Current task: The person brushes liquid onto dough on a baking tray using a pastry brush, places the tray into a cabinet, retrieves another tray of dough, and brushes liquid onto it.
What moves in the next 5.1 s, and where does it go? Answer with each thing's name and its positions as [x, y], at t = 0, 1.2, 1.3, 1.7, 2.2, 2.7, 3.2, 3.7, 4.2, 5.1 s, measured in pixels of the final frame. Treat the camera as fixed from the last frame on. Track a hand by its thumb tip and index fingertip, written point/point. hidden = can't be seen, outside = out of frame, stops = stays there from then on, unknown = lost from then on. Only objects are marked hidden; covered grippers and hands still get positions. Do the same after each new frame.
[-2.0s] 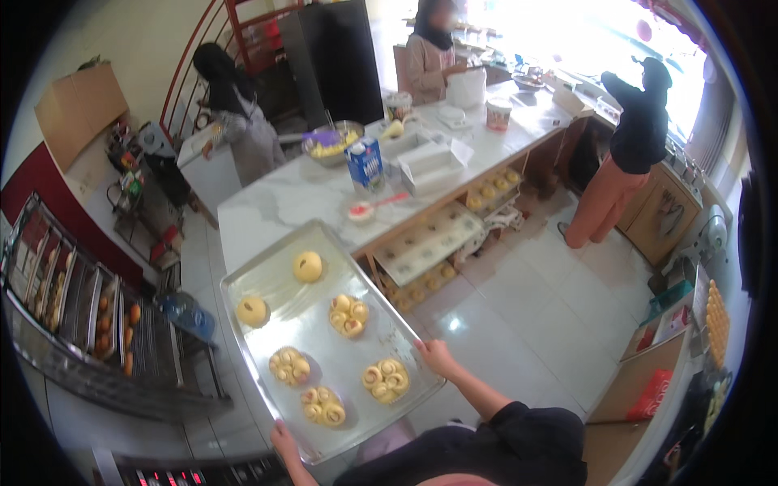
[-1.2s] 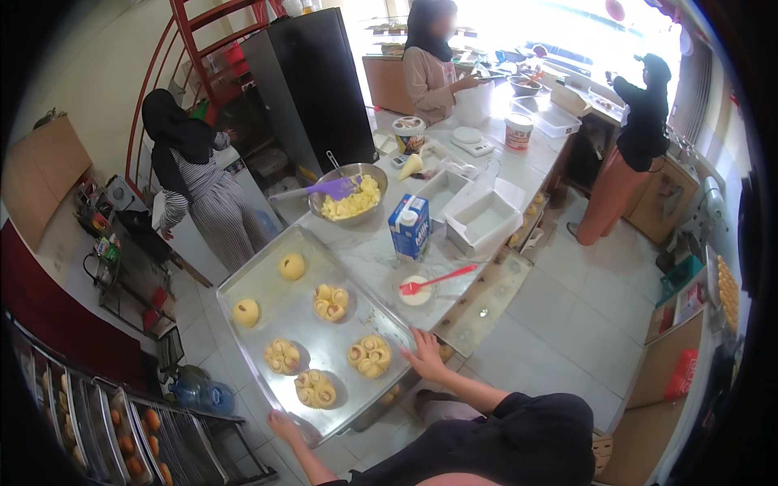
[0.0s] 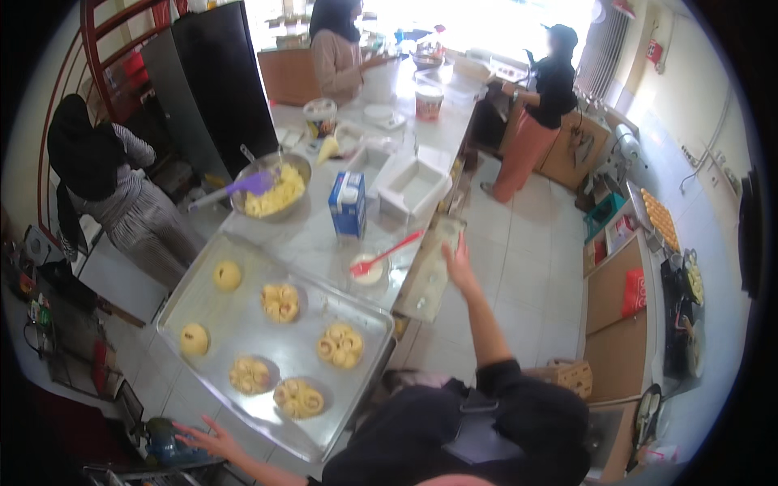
small clear bowl of milk: [366, 269] [366, 269] [366, 269] [366, 269] [366, 269] [366, 269] [366, 269] [363, 272] [379, 281] [341, 410]
red silicone pastry brush: [388, 253] [388, 253] [388, 253] [388, 253] [388, 253] [388, 253] [388, 253] [388, 253] [396, 258] [322, 375]
left hand: [199, 420]/[175, 427] [206, 471]/[198, 473] [195, 463]/[187, 463] [159, 260]/[142, 250] [153, 308]/[148, 300] [111, 277]/[114, 276] [225, 386]/[224, 376] [270, 389]/[267, 381] [296, 387]/[291, 376] [324, 437]/[315, 415]
right hand: [444, 244]/[460, 232] [489, 245]/[476, 249] [477, 248]/[470, 250] [281, 406]/[246, 377] outside/[245, 478] [304, 477]/[262, 466] [393, 283]/[393, 278] [381, 274]/[382, 260] [404, 280]/[393, 266] [310, 353]/[301, 348]

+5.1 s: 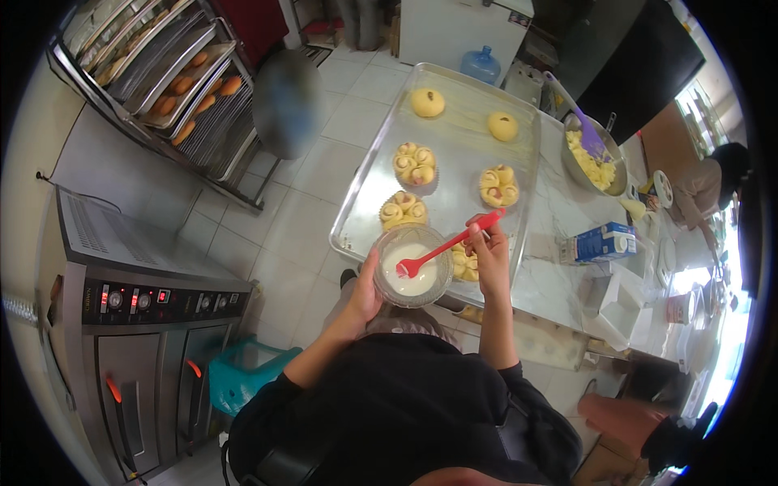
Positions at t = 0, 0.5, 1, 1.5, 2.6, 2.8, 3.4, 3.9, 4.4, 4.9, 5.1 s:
small clear bowl of milk: [412, 266] [325, 194] [322, 175] [323, 177] [347, 180] [333, 179] [340, 181] [360, 192] [327, 177] [331, 181] [343, 187]
red silicone pastry brush: [451, 243] [396, 183] [463, 175] [479, 186] [458, 160] [466, 169] [458, 177] [453, 218] [456, 241] [453, 242] [463, 235]
left hand: [370, 249]/[393, 237] [302, 190]/[329, 186] [299, 173]/[322, 172] [298, 174]/[321, 169] [320, 172]/[341, 168] [309, 174]/[330, 170] [313, 175]/[336, 170] [332, 185]/[354, 178] [298, 172]/[319, 165] [304, 176]/[326, 171] [318, 180]/[341, 175]
right hand: [473, 227]/[474, 216] [440, 167]/[433, 171] [498, 175]/[493, 177] [511, 186]/[506, 187] [491, 164]/[486, 164] [493, 171]/[490, 171] [501, 180]/[494, 179] [496, 226]/[490, 223] [492, 246]/[488, 245] [487, 245]/[483, 244] [502, 242]/[497, 240]

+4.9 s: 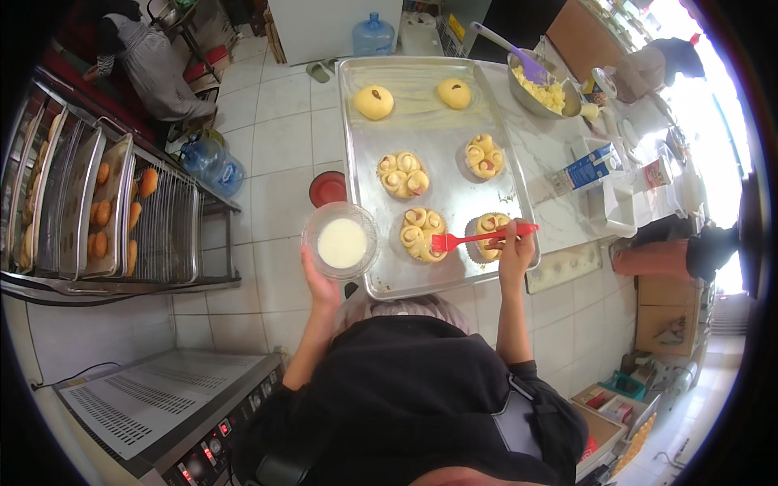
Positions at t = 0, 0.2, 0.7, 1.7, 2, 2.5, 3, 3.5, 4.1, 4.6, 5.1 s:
small clear bowl of milk: [340, 241] [360, 242] [384, 245] [366, 239] [405, 235] [446, 243] [436, 235] [449, 246] [447, 243] [433, 235] [441, 233]
red silicone pastry brush: [485, 236] [497, 228] [466, 231] [489, 238] [510, 246] [542, 262] [530, 261] [554, 265] [542, 251] [536, 242] [557, 251]
left hand: [302, 247]/[316, 227] [322, 244]/[337, 225] [345, 240]/[362, 219] [325, 240]/[340, 220] [367, 229]/[384, 214] [412, 228]/[428, 217] [401, 226]/[415, 215] [416, 233]/[432, 221] [414, 231]/[429, 221] [398, 228]/[413, 214] [407, 221]/[422, 210]
right hand: [514, 223]/[507, 222] [532, 218]/[524, 216] [505, 217]/[495, 217] [517, 231]/[511, 230] [551, 246]/[542, 241] [573, 275]/[566, 269] [557, 266]/[551, 261] [585, 271]/[578, 265] [574, 259]/[566, 255] [565, 249]/[559, 244] [586, 257]/[579, 253]

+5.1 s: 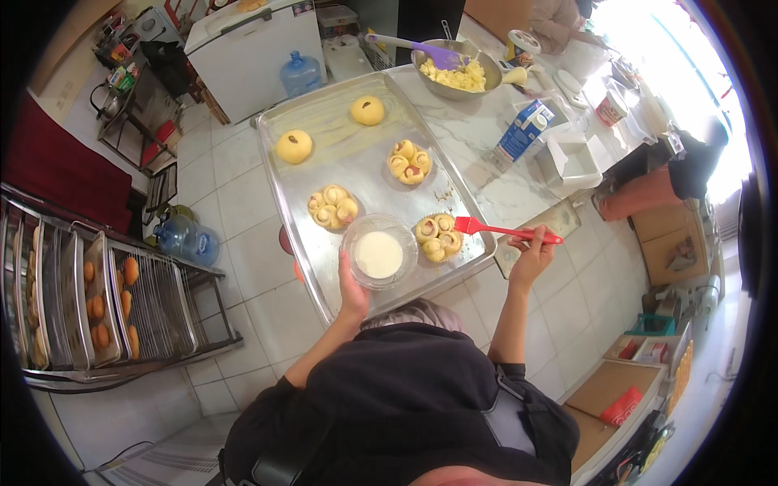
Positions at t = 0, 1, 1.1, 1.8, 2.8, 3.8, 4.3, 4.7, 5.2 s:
small clear bowl of milk: [379, 252] [372, 238] [372, 241] [369, 235] [376, 228] [378, 225] [367, 232] [352, 244] [302, 290]
red silicone pastry brush: [508, 231] [441, 152] [442, 150] [467, 155] [463, 157] [455, 156] [443, 137] [451, 146] [447, 154]
left hand: [341, 251]/[357, 236] [335, 249]/[344, 231] [334, 252]/[343, 234] [331, 245]/[341, 227] [338, 232]/[349, 216] [342, 230]/[350, 212] [332, 244]/[342, 226] [315, 262]/[323, 240] [273, 319]/[279, 294]
right hand: [541, 227]/[533, 225] [466, 139]/[462, 140] [467, 140]/[463, 139] [494, 144]/[487, 145] [488, 149]/[483, 149] [492, 138]/[483, 140] [470, 123]/[464, 124] [477, 132]/[472, 133] [486, 138]/[477, 141]

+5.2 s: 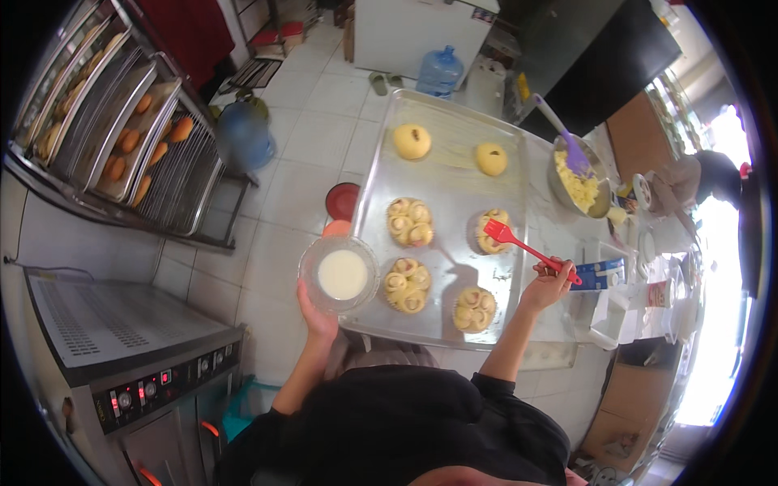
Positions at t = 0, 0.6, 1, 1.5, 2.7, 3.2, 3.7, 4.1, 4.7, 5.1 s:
small clear bowl of milk: [339, 273] [229, 243] [228, 203] [263, 104] [432, 44] [486, 93] [499, 112] [485, 113] [495, 113] [496, 117]
red silicone pastry brush: [532, 252] [252, 233] [247, 185] [416, 168] [388, 114] [490, 71] [499, 97] [468, 123] [483, 146] [470, 137]
left hand: [297, 281]/[314, 261] [197, 241]/[215, 226] [200, 198]/[221, 189] [236, 95]/[256, 93] [426, 23]/[439, 36] [498, 77]/[504, 97] [520, 113]/[510, 127] [509, 117]/[499, 132] [517, 112]/[509, 128] [517, 116]/[509, 133]
right hand: [571, 263]/[561, 259] [273, 219]/[273, 226] [271, 171]/[268, 180] [445, 188]/[440, 185] [386, 114]/[385, 121] [494, 75]/[489, 79] [494, 97]/[491, 97] [446, 109]/[450, 113] [468, 140]/[468, 145] [458, 129]/[458, 135]

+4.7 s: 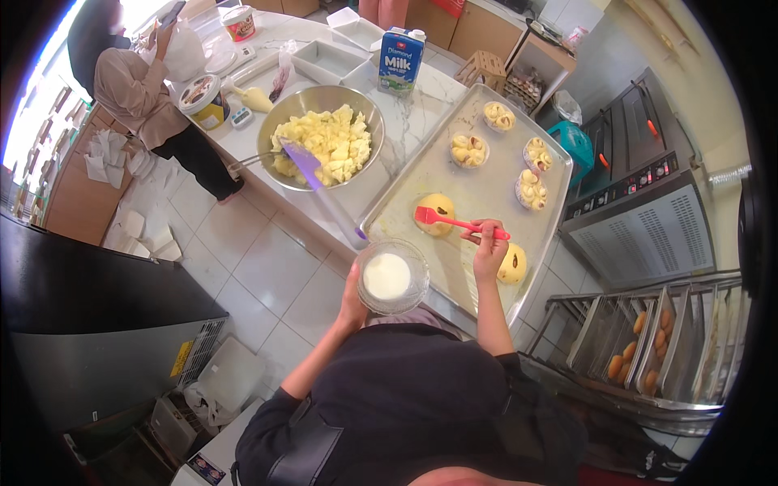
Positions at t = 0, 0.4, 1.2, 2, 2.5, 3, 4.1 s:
small clear bowl of milk: [390, 276] [393, 270] [414, 265] [403, 260] [394, 264] hidden [400, 259]
red silicone pastry brush: [462, 224] [484, 232] [507, 240] [483, 222] [467, 172] [451, 183] [503, 229]
left hand: [354, 265]/[375, 252] [359, 258]/[379, 246] [380, 249]/[395, 235] [372, 248]/[385, 234] [359, 253]/[375, 239] unknown
right hand: [494, 226]/[483, 228] [510, 234]/[499, 237] [535, 245]/[523, 248] [523, 207]/[509, 213] [490, 145]/[478, 161] [472, 155]/[462, 171] [537, 225]/[525, 230]

